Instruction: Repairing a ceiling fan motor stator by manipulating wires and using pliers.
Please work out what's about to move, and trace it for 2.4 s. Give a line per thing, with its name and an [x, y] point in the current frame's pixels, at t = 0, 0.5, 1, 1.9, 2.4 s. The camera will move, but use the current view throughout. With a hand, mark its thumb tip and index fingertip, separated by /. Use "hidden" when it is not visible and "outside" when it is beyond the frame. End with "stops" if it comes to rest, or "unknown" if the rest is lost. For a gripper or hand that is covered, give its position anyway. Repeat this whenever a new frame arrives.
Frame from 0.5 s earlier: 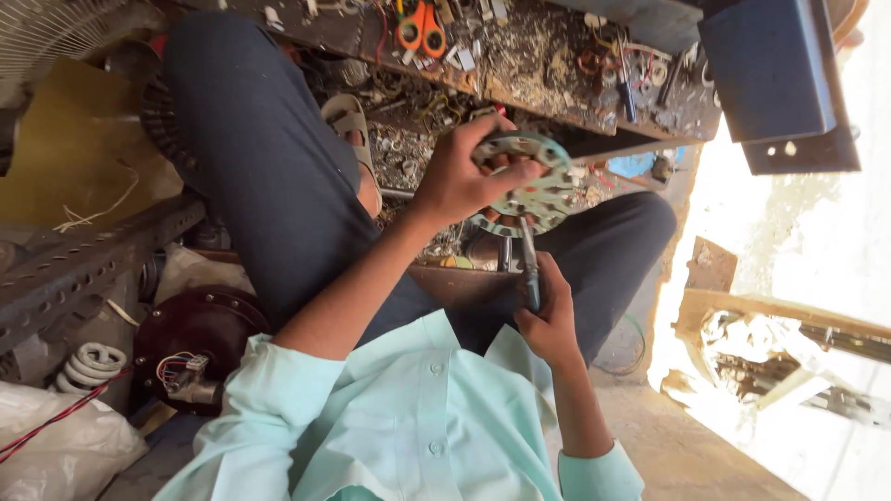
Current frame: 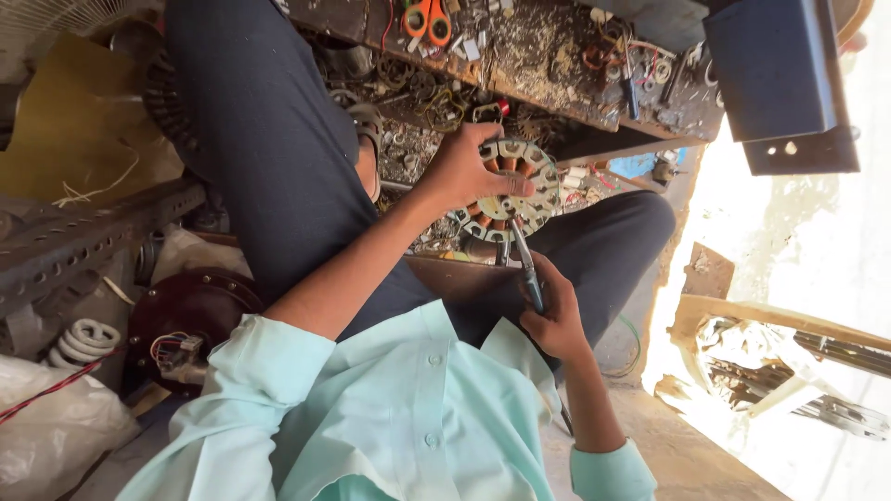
round fan motor stator: [510, 189] [509, 190] [516, 205] [515, 224] [541, 226]
pliers with dark handles: [526, 264] [539, 259] [531, 276] [520, 298] [543, 301]
left hand: [533, 192]/[507, 146] [538, 178]/[515, 158] [541, 198]/[521, 150] [536, 219]/[528, 162] [531, 205]/[539, 181]
right hand: [531, 316]/[520, 257] [530, 297]/[529, 254] [531, 323]/[550, 256] [523, 359]/[519, 328] [550, 394]/[533, 347]

